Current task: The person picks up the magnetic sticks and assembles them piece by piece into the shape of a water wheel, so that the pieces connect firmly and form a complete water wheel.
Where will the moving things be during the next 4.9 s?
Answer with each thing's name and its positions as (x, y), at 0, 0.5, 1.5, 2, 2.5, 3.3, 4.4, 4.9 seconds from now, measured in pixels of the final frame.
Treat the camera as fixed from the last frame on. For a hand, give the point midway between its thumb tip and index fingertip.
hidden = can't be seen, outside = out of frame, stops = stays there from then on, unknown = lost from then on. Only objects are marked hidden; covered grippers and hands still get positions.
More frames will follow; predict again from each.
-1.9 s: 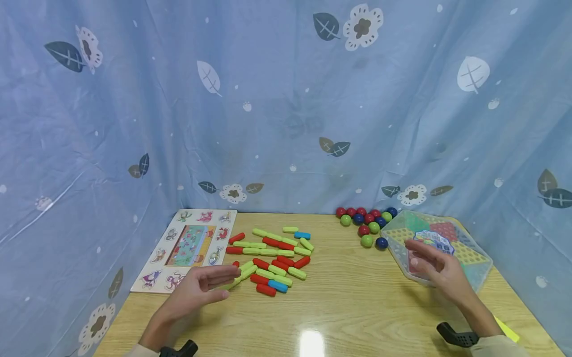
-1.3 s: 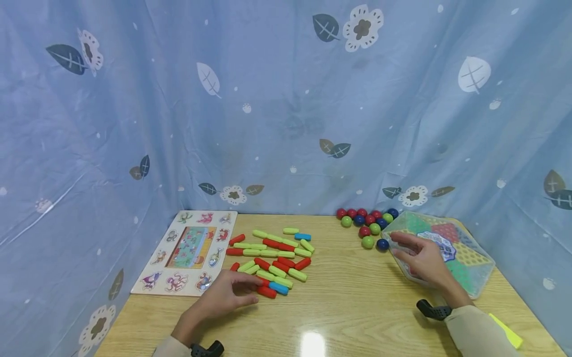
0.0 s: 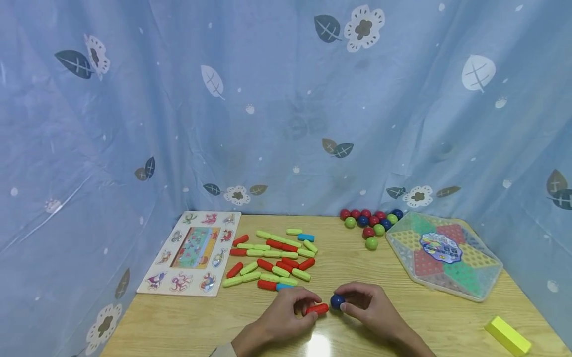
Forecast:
red magnetic stick: (317, 309) (316, 310) (325, 319) (330, 325) (332, 325) (337, 328) (342, 328) (347, 328)
light blue magnetic stick: (286, 288) (286, 288) (288, 286) (310, 304) (314, 308) (319, 316) (322, 323) (326, 325)
red magnetic stick: (267, 286) (267, 286) (267, 286) (267, 286) (267, 286) (277, 277) (311, 297) (313, 300)
left hand: (321, 312) (320, 313) (295, 289) (320, 310) (324, 312) (280, 282) (320, 310) (322, 312)
right hand: (341, 300) (331, 310) stops

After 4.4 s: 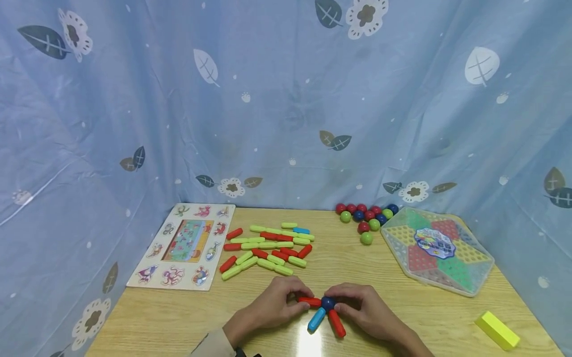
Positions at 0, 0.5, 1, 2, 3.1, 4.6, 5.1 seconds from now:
red magnetic stick: (336, 323) (341, 324) (346, 324) hidden (348, 305) (334, 286) (336, 288)
light blue magnetic stick: (316, 319) (321, 321) (323, 321) (329, 322) (340, 325) hidden (341, 308)
red magnetic stick: (309, 300) (312, 304) (312, 305) (315, 312) (322, 324) (330, 321) (329, 323)
lime green magnetic stick: (283, 270) (283, 270) (283, 270) (293, 282) (313, 307) (314, 315) (314, 319)
lime green magnetic stick: (266, 264) (266, 264) (266, 264) (266, 264) (266, 264) (305, 297) (305, 300)
left hand: (314, 305) (316, 308) (309, 302) (297, 284) (299, 294) (314, 299) (314, 302)
right hand: (332, 302) (330, 304) (330, 302) (331, 300) (331, 303) (327, 289) (343, 294)

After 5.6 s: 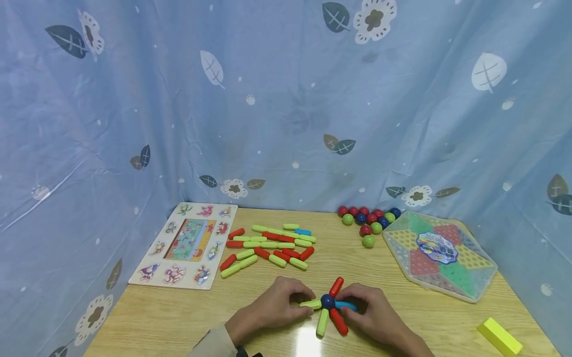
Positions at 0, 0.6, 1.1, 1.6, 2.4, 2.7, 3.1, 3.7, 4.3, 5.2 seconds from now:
red magnetic stick: (336, 288) (335, 287) (334, 287) (324, 284) (321, 282) (324, 284) (326, 284) (324, 285) (324, 289) hidden
dark blue magnetic ball: (327, 301) (328, 302) (327, 302) (321, 300) (320, 299) (319, 300) (323, 301) hidden hidden (313, 309)
light blue magnetic stick: (346, 306) (346, 306) (345, 306) (335, 299) (336, 295) (337, 299) (337, 301) (332, 306) (333, 310) (327, 304)
red magnetic stick: (339, 321) (338, 321) (338, 321) (335, 315) (336, 312) (333, 316) (333, 317) (324, 319) (326, 327) (330, 324)
lime green magnetic stick: (323, 322) (323, 323) (323, 324) (322, 323) (324, 321) (319, 322) (318, 323) (306, 327) (309, 332) (319, 336)
lime green magnetic stick: (310, 304) (310, 306) (309, 308) (306, 311) (307, 312) (304, 309) hidden hidden hidden (298, 338)
lime green magnetic stick: (278, 261) (278, 261) (281, 269) (306, 292) (305, 292) (305, 290) hidden hidden hidden hidden
green magnetic ball: (368, 241) (368, 241) (368, 241) (368, 241) (368, 241) (368, 241) (365, 244) (334, 276) (330, 278) (308, 277)
left hand: (315, 307) (278, 265) (288, 272) (314, 295) (313, 296) (313, 294) (324, 293) (325, 302) (326, 310) (324, 315)
right hand: (338, 307) (338, 307) (338, 306) (332, 301) (360, 263) (371, 241) (364, 244) (336, 275) (341, 269) (365, 233)

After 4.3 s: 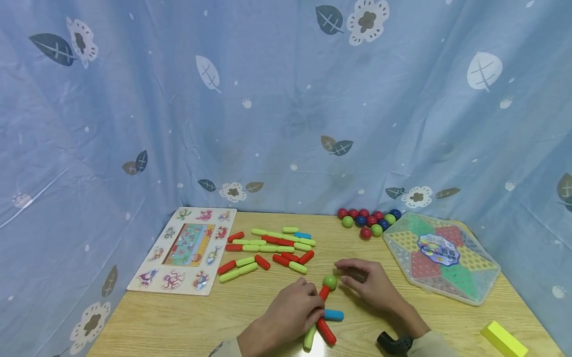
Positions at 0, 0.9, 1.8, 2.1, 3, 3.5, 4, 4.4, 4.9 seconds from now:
light blue magnetic stick: (333, 315) (327, 309) (322, 302) (322, 301) (319, 300) (315, 298) (311, 294) (310, 293) (309, 288)
red magnetic stick: (326, 332) (330, 329) (328, 323) (328, 323) (327, 321) (327, 320) (326, 316) (324, 313) (326, 302)
lime green magnetic stick: (309, 338) (319, 341) (316, 339) (317, 340) (319, 338) (323, 339) (325, 334) (325, 333) (331, 320)
lime green magnetic stick: hidden (297, 344) (294, 342) (294, 343) (300, 342) (306, 346) (309, 344) (310, 344) (319, 338)
green magnetic ball: (330, 283) (307, 282) (303, 278) (301, 277) (298, 280) (289, 285) (284, 287) stops
red magnetic ball: (366, 233) (364, 235) (334, 293) (332, 291) (326, 287) (317, 286) (312, 283) (308, 283) (306, 277)
green magnetic ball: (376, 230) (376, 230) (376, 230) (376, 230) (376, 230) (376, 230) (375, 230) (368, 238) (345, 282)
left hand: (326, 315) (324, 320) (320, 311) (320, 311) (318, 323) (319, 326) (319, 325) (319, 324) (322, 313)
right hand: (342, 272) (365, 235) (336, 292) (333, 293) (336, 283) (387, 238) (381, 228) (370, 238) (348, 281)

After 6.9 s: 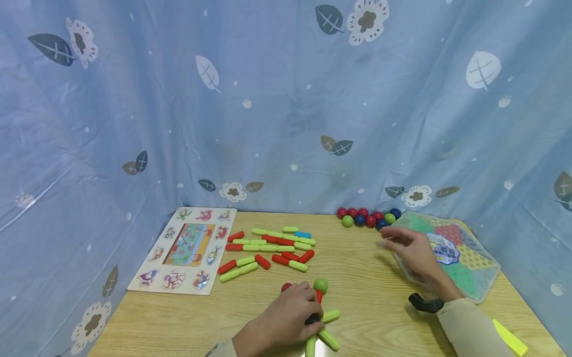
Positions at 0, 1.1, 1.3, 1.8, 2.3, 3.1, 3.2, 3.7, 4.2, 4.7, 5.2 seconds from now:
lime green magnetic stick: (330, 316) (321, 306) (321, 304) (322, 302) (322, 301) (321, 301) (321, 301) (316, 299) (313, 294) hidden hidden
lime green magnetic stick: (328, 339) (328, 327) (327, 327) (327, 327) (327, 325) (327, 323) (328, 323) (329, 318) (326, 313) (327, 305) (326, 302)
lime green magnetic stick: (310, 348) (315, 342) (315, 342) (315, 343) (314, 342) (316, 341) (318, 342) (327, 340) (326, 333) (329, 328) (329, 327)
red magnetic ball: (286, 288) hidden hidden (274, 300) (273, 298) (270, 298) hidden hidden hidden hidden hidden
green magnetic ball: (320, 286) (305, 280) (305, 278) (303, 281) (303, 279) (298, 280) (296, 282) (286, 289) (282, 289) stops
dark blue magnetic ball: (381, 224) (378, 228) (365, 250) (336, 289) (333, 291) (330, 290) (328, 289) (318, 286) (312, 282) (310, 277) (309, 276)
red magnetic ball: (370, 220) (370, 220) (370, 220) (370, 220) (370, 220) (370, 220) (370, 220) (371, 222) (368, 224) (347, 271) (340, 287)
left hand: (325, 327) (322, 319) (322, 312) (320, 314) (319, 312) (319, 324) (321, 326) (325, 330) (323, 324) (324, 312) (323, 308)
right hand: (384, 238) (381, 229) (368, 249) (338, 288) (335, 291) (371, 234) (375, 229) (374, 221) (369, 224) (349, 270) (341, 288)

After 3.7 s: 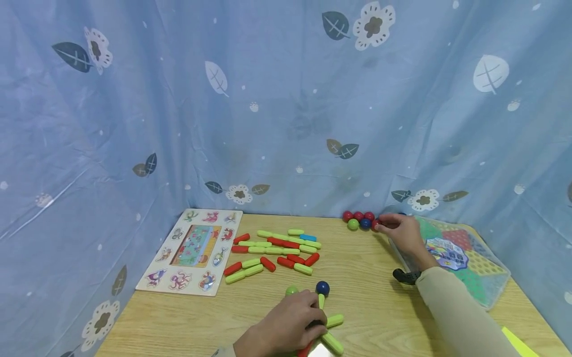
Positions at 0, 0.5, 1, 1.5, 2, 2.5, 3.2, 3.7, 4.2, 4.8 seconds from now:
red magnetic stick: (305, 351) (305, 349) (308, 345) (308, 345) (310, 345) (310, 346) (318, 345) (319, 346) (319, 345) (324, 344)
lime green magnetic stick: (333, 321) (331, 316) (332, 309) (331, 305) (330, 303) (324, 303) (313, 298) (314, 299) hidden hidden
lime green magnetic stick: (332, 343) (331, 337) (334, 332) (334, 330) (333, 326) (330, 327) (328, 321) (328, 321) (327, 319) (327, 313)
green magnetic ball: hidden hidden (302, 356) (304, 356) (305, 356) hidden hidden hidden hidden (335, 355)
dark blue magnetic ball: (323, 289) (317, 284) (315, 280) (314, 279) (312, 279) (304, 282) (286, 290) (284, 293) stops
red magnetic ball: (376, 225) (374, 228) (353, 275) (345, 290) (340, 291) (332, 291) (314, 287) (312, 288) (309, 286) (308, 283)
dark blue magnetic ball: (366, 224) (366, 224) (366, 224) (366, 224) (366, 224) (366, 224) (366, 224) (365, 223) (364, 230) (353, 291)
left hand: (330, 333) (328, 327) (328, 315) (327, 312) (325, 315) (323, 326) (321, 329) (321, 330) (323, 327) (326, 321)
right hand: (379, 224) (375, 228) (354, 273) (347, 292) (342, 293) (355, 273) (375, 226) (371, 219) (366, 228) (356, 288)

